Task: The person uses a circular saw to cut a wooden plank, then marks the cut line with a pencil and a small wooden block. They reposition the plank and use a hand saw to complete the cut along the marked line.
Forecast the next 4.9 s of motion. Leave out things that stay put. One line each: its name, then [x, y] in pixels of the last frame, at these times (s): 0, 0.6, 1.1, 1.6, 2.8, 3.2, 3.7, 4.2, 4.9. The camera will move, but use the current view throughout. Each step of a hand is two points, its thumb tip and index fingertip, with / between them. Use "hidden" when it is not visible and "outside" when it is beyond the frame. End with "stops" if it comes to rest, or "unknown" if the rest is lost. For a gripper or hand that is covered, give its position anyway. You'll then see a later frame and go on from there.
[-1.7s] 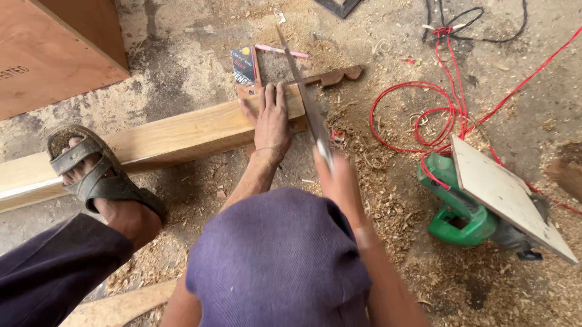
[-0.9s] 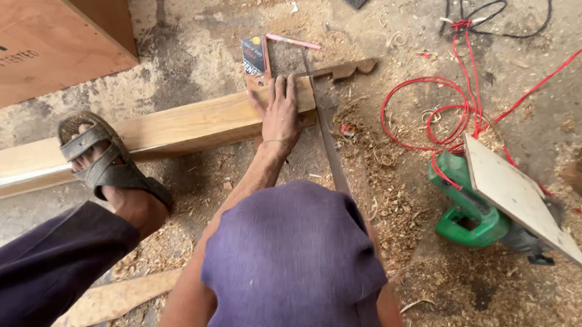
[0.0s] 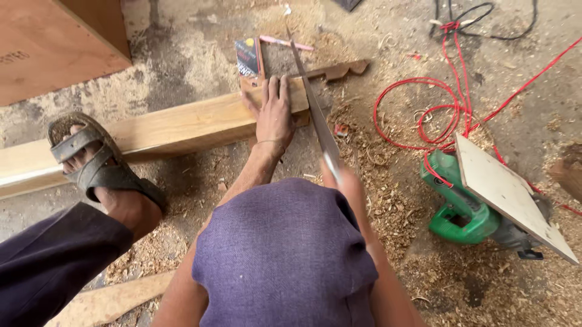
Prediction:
hand saw with steel blade: [315, 111] [311, 102] [318, 135] [331, 186] [316, 125] [311, 99] [322, 140] [331, 170] [320, 127]
left hand: [292, 119]/[282, 74] [282, 119]/[282, 75] [276, 112]/[281, 69] [277, 116]/[281, 75] [284, 120]/[281, 76] [280, 118]/[282, 76] [277, 115]/[282, 75] [280, 118]/[283, 76] [277, 114]/[282, 74]
right hand: [330, 174]/[331, 192] [327, 165]/[323, 178] [338, 202]/[336, 218] [358, 245]/[352, 252] [335, 185]/[328, 193] [326, 156]/[319, 166] [345, 206]/[338, 214] [362, 249]/[355, 255] [340, 194]/[333, 201]

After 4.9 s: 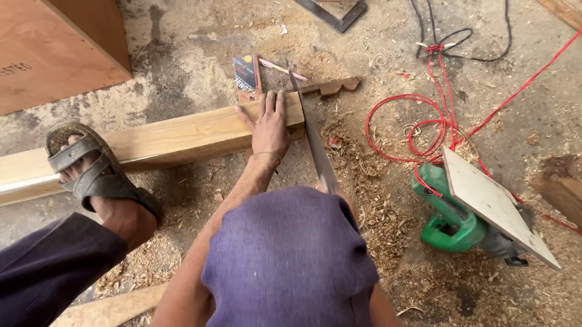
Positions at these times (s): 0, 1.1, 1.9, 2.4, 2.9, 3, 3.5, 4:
hand saw with steel blade: [315, 141] [321, 182] [303, 120] [305, 135] [311, 183] [305, 144] [314, 189] [320, 223]
right hand: [335, 206]/[328, 213] [337, 233]/[331, 236] [315, 179]/[309, 181] [315, 187]/[313, 193] [325, 239]/[322, 234] [310, 187]/[306, 190] [326, 240]/[323, 234] [331, 277]/[335, 261]

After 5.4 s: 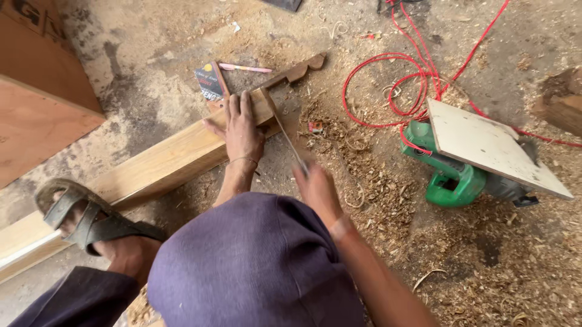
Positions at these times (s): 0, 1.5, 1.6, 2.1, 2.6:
hand saw with steel blade: [283, 131] [288, 133] [279, 118] [289, 134] [308, 174]
right hand: [300, 174]/[302, 175] [307, 180]/[302, 182] [300, 169]/[299, 167] [307, 182]/[307, 176] [333, 216]/[326, 214]

